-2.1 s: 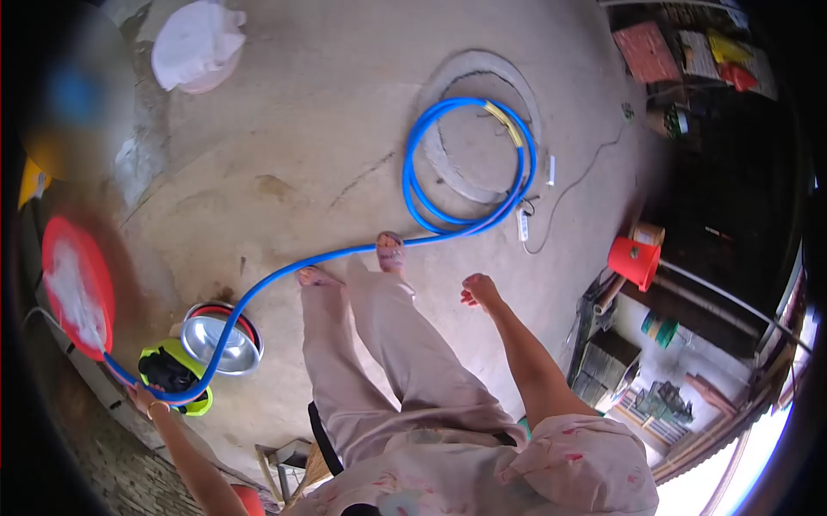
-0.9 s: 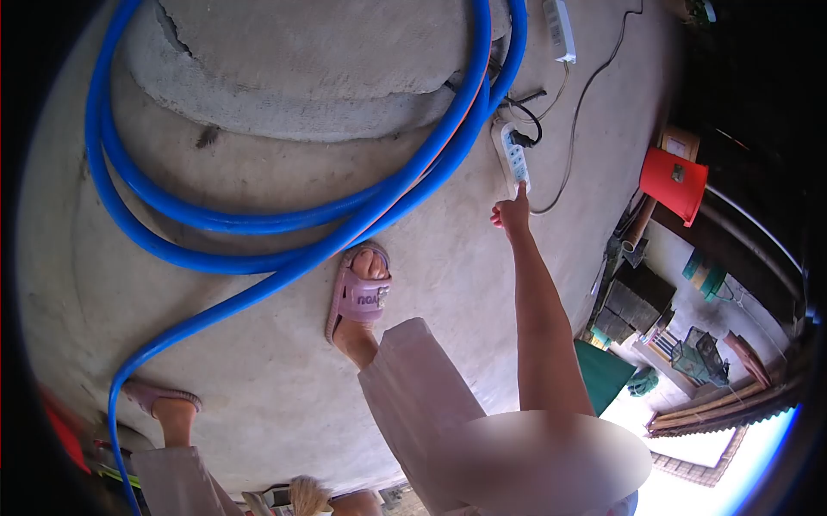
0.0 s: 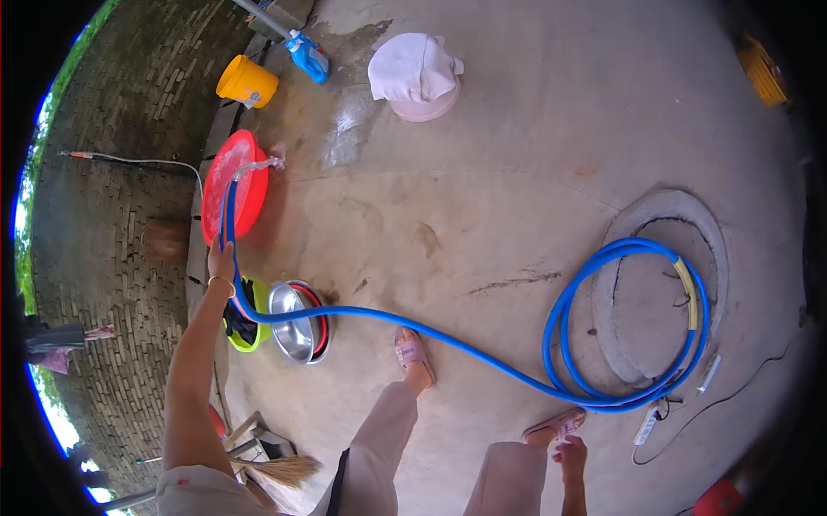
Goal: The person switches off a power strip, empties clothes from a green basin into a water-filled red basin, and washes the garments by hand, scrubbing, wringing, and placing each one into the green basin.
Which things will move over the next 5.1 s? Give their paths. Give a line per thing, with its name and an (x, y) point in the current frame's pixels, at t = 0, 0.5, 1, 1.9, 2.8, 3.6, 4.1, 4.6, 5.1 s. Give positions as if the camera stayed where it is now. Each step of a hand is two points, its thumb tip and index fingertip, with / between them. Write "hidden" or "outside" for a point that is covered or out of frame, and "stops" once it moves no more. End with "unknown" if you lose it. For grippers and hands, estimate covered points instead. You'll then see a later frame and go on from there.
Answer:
blue hose: (413, 325) (464, 356) (500, 372) (378, 304) stops
pink stool with white towel cover: (416, 75) (416, 75) (416, 75) (416, 75) (419, 78) (346, 80) (290, 128) (304, 156) (285, 195)
left hand: (229, 245)/(219, 234) (468, 308)/(485, 267) (650, 404)/(669, 380) (277, 374)/(279, 361) (245, 280)/(248, 282) (257, 319)/(260, 323) (237, 336)/(240, 338) (238, 360)/(241, 360) (235, 332)/(240, 334)
right hand: (562, 447)/(565, 440) (492, 370)/(505, 323) (679, 386)/(690, 374) (455, 387)/(460, 380) (431, 54)/(440, 42) (344, 59)/(333, 52) (276, 131)/(271, 142) (291, 135)/(296, 122) (268, 175)/(273, 162)

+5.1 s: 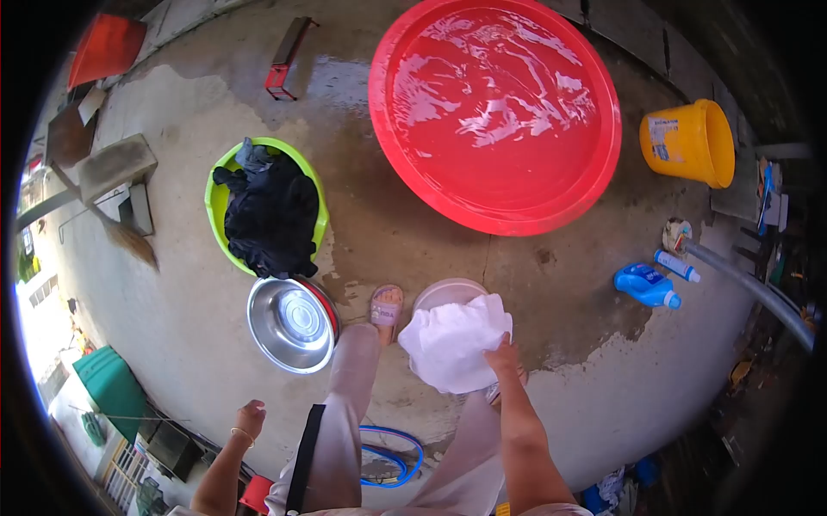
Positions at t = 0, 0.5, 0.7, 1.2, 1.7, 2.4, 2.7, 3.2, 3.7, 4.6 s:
green plastic basin: (266, 208) (266, 208) (266, 208) (266, 208) (265, 206) (317, 174) (362, 187) (393, 151) (428, 106) (276, 161)
pile of mostly dark clothes: (269, 210) (269, 210) (269, 210) (269, 210) (270, 214) (321, 203) (399, 170) (494, 122) (528, 101) (528, 101)
white dotted garment: hidden hidden hidden hidden hidden hidden hidden (392, 119) (487, 117) (461, 133)
left hand: (264, 414)/(264, 408) (297, 388)/(297, 383) (308, 390)/(304, 387) (235, 282)/(235, 282) (227, 239)/(231, 246) (226, 176)/(222, 192) (301, 99)/(284, 118) (392, 45)/(377, 48) (453, 5)/outside (227, 207)/(219, 200)
right hand: (484, 351)/(510, 332) (505, 226)/(502, 214) (478, 202)/(472, 197) (327, 177)/(329, 174) (302, 149)/(302, 156) (427, 170)/(425, 177) (474, 208)/(463, 206) (472, 211)/(453, 209) (483, 188)/(459, 185) (458, 141)/(461, 131)

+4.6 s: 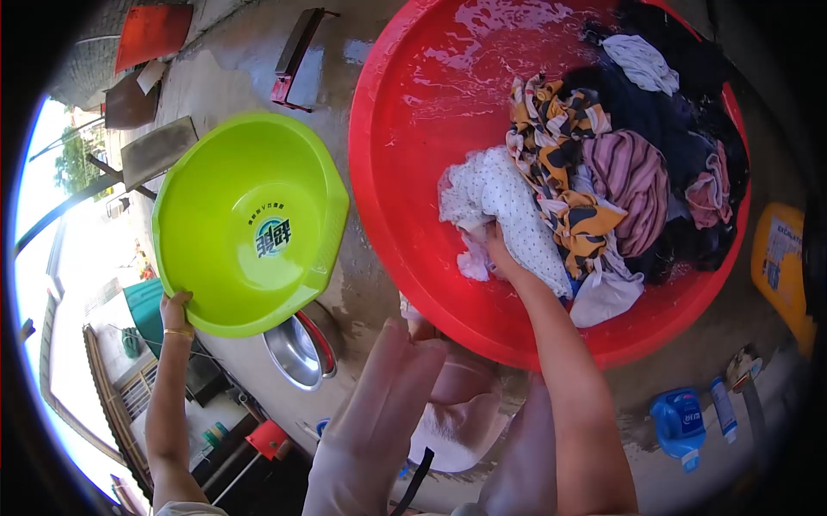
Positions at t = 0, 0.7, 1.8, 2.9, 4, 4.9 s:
green plastic basin: (252, 224) (283, 222) (296, 193) (233, 175) (281, 214) (281, 214)
white dotted garment: (501, 206) (489, 214) (391, 219) (391, 219) (391, 219) (471, 192)
bright blue garment: hidden (561, 269) (561, 269) (561, 269) (561, 269) (514, 264)
left hand: (189, 294)/(185, 281) (268, 299)/(264, 294) (280, 269)/(279, 270) (245, 289)/(243, 273) (324, 283)/(323, 274) (442, 180)/(470, 160)
right hand: (491, 223)/(502, 202) (474, 254)/(481, 222) (337, 114)/(332, 125) (213, 227)/(215, 221) (302, 268)/(279, 244) (560, 321)/(558, 309)

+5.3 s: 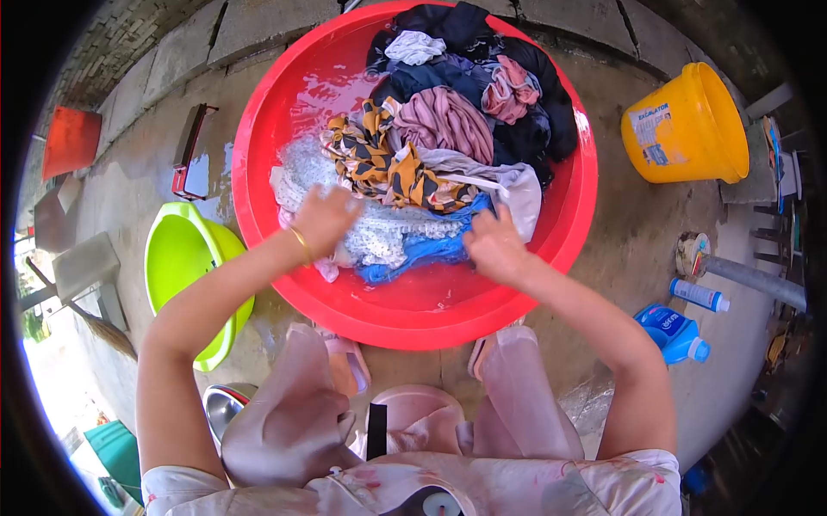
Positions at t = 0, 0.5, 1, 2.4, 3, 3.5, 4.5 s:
white dotted garment: (346, 206) (305, 182) (285, 186) (290, 180) (283, 210) stops
pale pink garment: (323, 262) (323, 262) (323, 262) (371, 276) (318, 271) (398, 273) (382, 343)
bright blue garment: (426, 248) (425, 243) (445, 248) (489, 241) stops
left hand: (341, 229)/(362, 206) (332, 230)/(345, 218) (265, 141)/(275, 141) (334, 257)/(334, 243) (337, 233)/(352, 257) (358, 257)/(360, 261) (331, 307)/(367, 309)
right hand: (481, 252)/(477, 245) (482, 255)/(481, 254) (414, 269)/(408, 265) (388, 299)/(392, 292) (258, 309)/(276, 309) (426, 262)/(438, 265) (401, 314)/(417, 318)

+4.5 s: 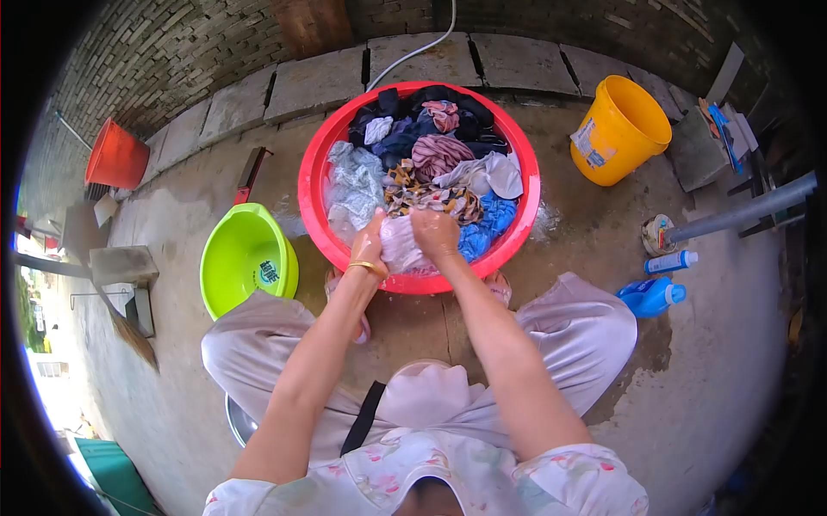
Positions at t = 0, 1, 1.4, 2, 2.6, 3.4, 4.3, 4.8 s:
pale pink garment: (401, 243) (425, 226) (418, 217) (370, 229) (369, 231) (387, 241) (388, 233) (392, 244)
left hand: (376, 210)/(393, 216) (394, 206)/(395, 206) (403, 211)/(402, 200) (351, 209)/(341, 179) (351, 214)/(358, 185) (343, 219)/(351, 217) (338, 222)/(338, 224) (339, 223)/(340, 213)
right hand: (410, 214)/(420, 228) (457, 233)/(456, 232) (432, 229)/(436, 226) (399, 282)/(393, 264) (400, 237)/(408, 234) (457, 209)/(455, 213) (430, 210)/(423, 203) (432, 228)/(440, 225)

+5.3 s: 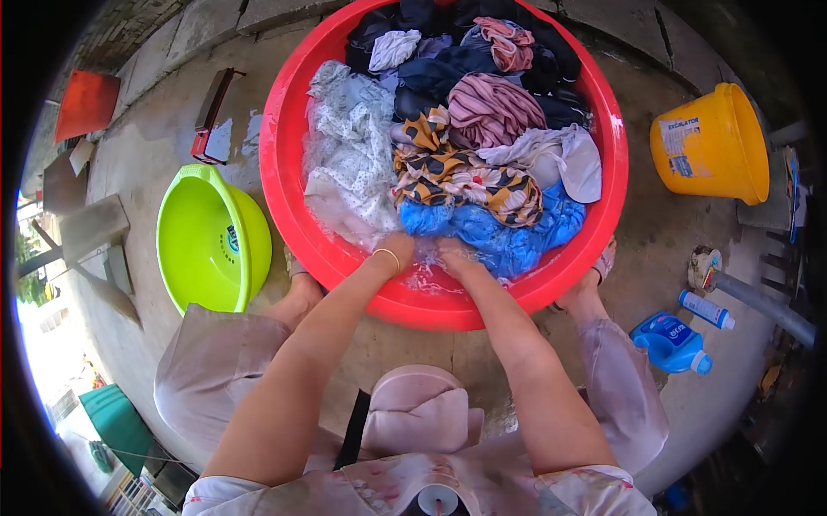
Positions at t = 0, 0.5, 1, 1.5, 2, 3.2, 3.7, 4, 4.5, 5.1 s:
pale pink garment: (425, 254) (409, 262) (384, 288) (431, 256) (412, 261) (364, 292) (354, 365) (316, 333) (160, 290) (142, 275)
left hand: (409, 261)/(407, 250) (341, 228)/(347, 221) (316, 259)/(322, 251) (406, 220)/(415, 215) (407, 235)/(413, 229) (288, 267)/(288, 253) (241, 316)/(241, 303) (192, 313)/(190, 307) (127, 250)/(146, 249) (110, 234)/(125, 245)
right hand: (437, 252)/(436, 243) (492, 257)/(495, 255) (501, 315)/(509, 297) (469, 244)/(472, 236) (453, 293)/(455, 284) (431, 353)/(440, 339) (462, 427)/(463, 420) (492, 323)/(492, 299) (425, 236)/(415, 240) (323, 9)/(313, 17)

